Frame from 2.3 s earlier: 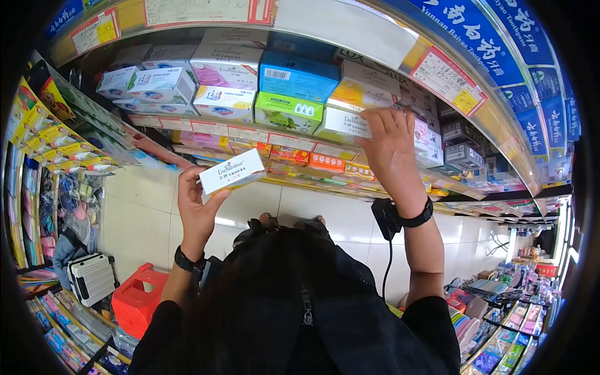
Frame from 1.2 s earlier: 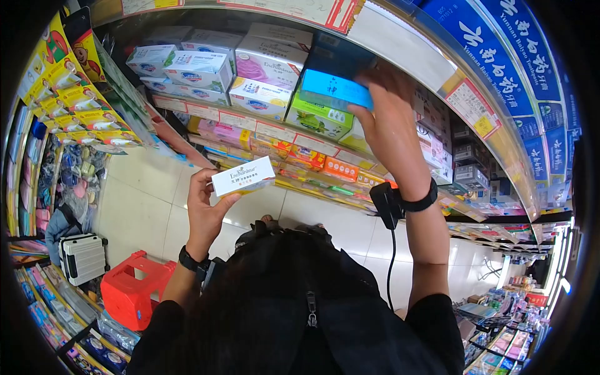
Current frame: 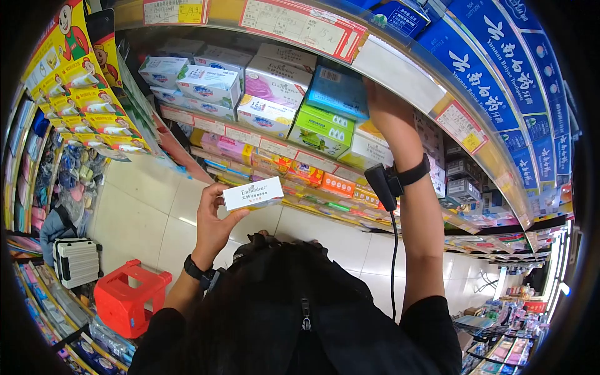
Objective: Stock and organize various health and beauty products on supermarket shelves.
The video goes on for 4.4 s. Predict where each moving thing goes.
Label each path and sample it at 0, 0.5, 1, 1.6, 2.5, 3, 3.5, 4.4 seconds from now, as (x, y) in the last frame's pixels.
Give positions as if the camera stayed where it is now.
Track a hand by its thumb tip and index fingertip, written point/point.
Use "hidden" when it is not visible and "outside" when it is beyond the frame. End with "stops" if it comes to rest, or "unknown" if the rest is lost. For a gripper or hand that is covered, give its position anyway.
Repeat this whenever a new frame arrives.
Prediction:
white and yellow Enchanteur soap box: (252, 194) (258, 193) (258, 192) (257, 193) (336, 116) stops
blue soap box: (337, 92) (326, 115) (329, 111) (334, 83) (343, 81) stops
white and yellow Enchanteur soap box: (390, 122) (390, 122) (390, 122) (390, 122) (390, 122) (390, 122) (390, 122) (394, 151)
left hand: (247, 212)/(227, 190) (251, 210)/(233, 188) (252, 209)/(235, 187) (251, 210)/(233, 188) (312, 144)/(304, 107) (307, 153)/(301, 111) (261, 196)/(260, 173) (282, 231)/(281, 214)
right hand: (364, 78)/(370, 60) (326, 129)/(337, 106) (328, 137)/(342, 105) (335, 100)/(346, 66) (361, 131)/(365, 112) (379, 135)/(383, 117) (408, 140)/(412, 113) (406, 160)/(410, 136)

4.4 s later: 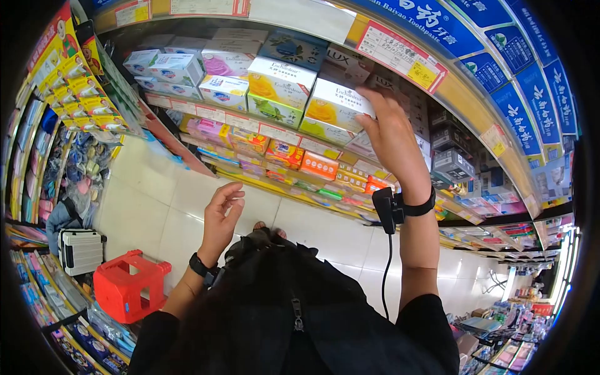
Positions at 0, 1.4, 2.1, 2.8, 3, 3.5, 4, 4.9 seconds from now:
white and green Safeguard soap box: (175, 68) (175, 68) (175, 68) (175, 68) (175, 68) (175, 65) (186, 60) hidden
left hand: (242, 203)/(241, 185) (181, 154)/(186, 142) (161, 152)/(166, 142) (158, 151)/(162, 142) (160, 150)/(164, 141) (159, 152)/(164, 145) stops
right hand: (362, 118)/(363, 91) (218, 59)/(224, 34) (194, 53)/(197, 33) (203, 44)/(203, 24) (203, 42)/(206, 23) (159, 67)/(171, 49) (182, 52)/(180, 32) (143, 67)/(150, 46)

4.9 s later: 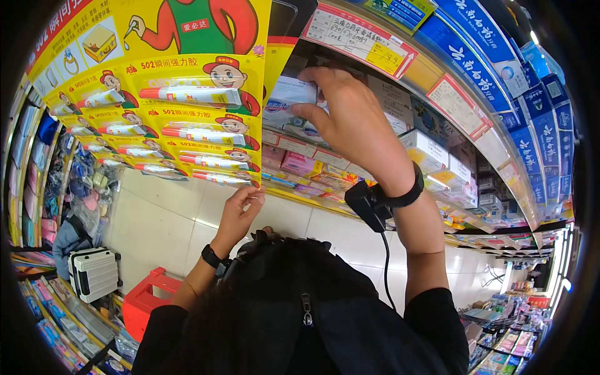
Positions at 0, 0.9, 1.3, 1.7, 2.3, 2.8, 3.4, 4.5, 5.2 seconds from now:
white and yellow Enchanteur soap box: (424, 151) (424, 151) (424, 151) (424, 151) (424, 151) (424, 151) (416, 144) (412, 163) (422, 161)
white and blue Safeguard soap box: (292, 97) (286, 70) stops
left hand: (263, 200)/(263, 190) (272, 194)/(273, 183) (304, 173)/(283, 130) (307, 159)/(283, 115) (305, 165)/(284, 122) (273, 184)/(263, 149) (284, 170)/(274, 135) (275, 248)/(266, 235) (291, 266)/(280, 254)
right hand: (300, 107)/(307, 78) (343, 128)/(351, 99) (349, 130)/(361, 103) (349, 129)/(356, 98) (337, 123)/(345, 91) (353, 109)/(362, 87) (420, 130)/(425, 120) (418, 141)/(422, 123) (434, 159)/(437, 138)

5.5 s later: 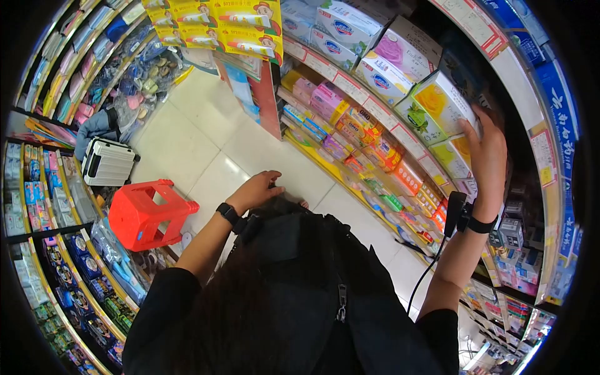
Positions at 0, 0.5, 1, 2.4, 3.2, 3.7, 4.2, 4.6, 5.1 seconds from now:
white and yellow Enchanteur soap box: (444, 103) (443, 103) (444, 104) (443, 98) (403, 63) stops
white and yellow Enchanteur soap box: (463, 150) hidden hidden hidden (476, 146) (419, 168) (322, 160) (322, 150) (342, 161)
pink LUX soap box: hidden hidden hidden hidden hidden (503, 183) (503, 183) (500, 182) (424, 175)
left hand: (283, 190)/(279, 177) (276, 178)/(272, 165) (269, 171)/(265, 159) (280, 164)/(277, 151) (362, 128)/(370, 111) (407, 184)/(416, 150) (323, 167)/(322, 148) (321, 156)/(324, 138) (353, 157)/(357, 150)
right hand: (465, 121)/(475, 108) (465, 120)/(475, 108) (469, 122)/(476, 109) (459, 116)/(471, 103) (486, 152)/(498, 136) (438, 194)/(454, 168) (484, 192)/(507, 187) (482, 184)/(507, 189) (383, 199)/(430, 173)

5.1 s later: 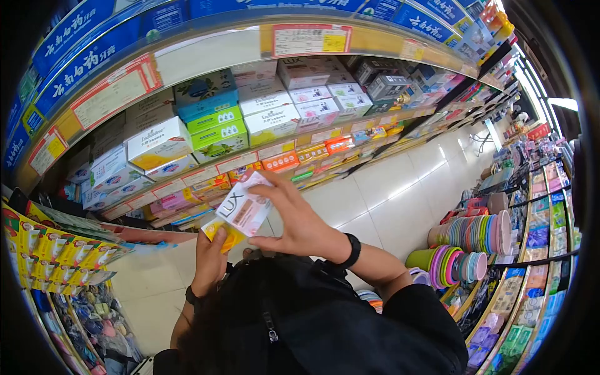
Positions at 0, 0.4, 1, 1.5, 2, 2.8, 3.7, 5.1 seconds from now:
white and yellow Enchanteur soap box: (220, 233) (268, 231) (285, 232) (263, 261) (269, 246) (281, 218) (253, 213) (208, 125)
pink LUX soap box: (247, 203) (293, 206) (313, 217) (286, 245) (289, 231) (320, 216) (267, 108) hidden
pink LUX soap box: (304, 70) (304, 70) (304, 70) (295, 70) (319, 93) (313, 95) stops
left hand: (219, 228)/(218, 215) (270, 231)/(267, 200) (296, 236)/(283, 213) (272, 267)/(262, 245) (274, 247)/(263, 227) (304, 233)/(276, 207) (235, 218)/(233, 201) (214, 216)/(219, 201)
right hand: (255, 240)/(253, 188) (301, 238)/(300, 192) (349, 139)/(350, 106) (310, 84)/(301, 60) (334, 101)/(320, 75) (349, 210)/(321, 184) (282, 126)/(270, 90) (236, 137)/(216, 111)

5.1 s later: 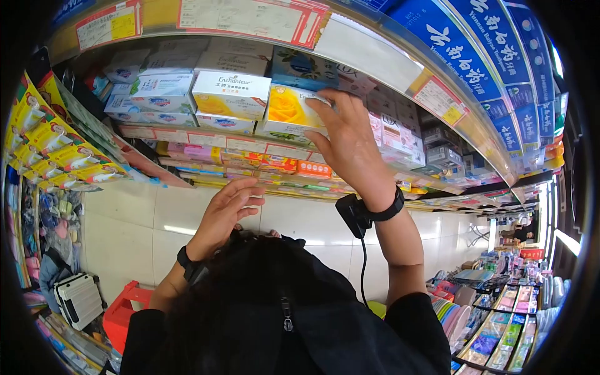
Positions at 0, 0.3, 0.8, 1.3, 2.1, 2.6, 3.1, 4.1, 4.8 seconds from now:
gray Romano soap box: (444, 157) (444, 157) (444, 157) (442, 157) (407, 189) (380, 190) (385, 189) (390, 189) (386, 178)
gray Romano soap box: (442, 136) (442, 136) (442, 136) (442, 136) (442, 136) (448, 146) (445, 163) (446, 158) (427, 150)
left hand: (246, 194)/(255, 180) (250, 196)/(261, 186) (267, 202)/(277, 197) (357, 198)/(360, 190) (416, 205)/(412, 184) (389, 200)/(385, 185) (393, 200)/(389, 185) (400, 201)/(395, 186) (398, 192)/(391, 175)
right hand: (316, 134)/(315, 99) (315, 134)/(318, 103) (398, 158)/(409, 141) (455, 171)/(464, 155) (457, 176)/(463, 157) (454, 155)/(460, 139) (453, 172)/(457, 157) (454, 168)/(457, 152) (436, 163)/(439, 140)

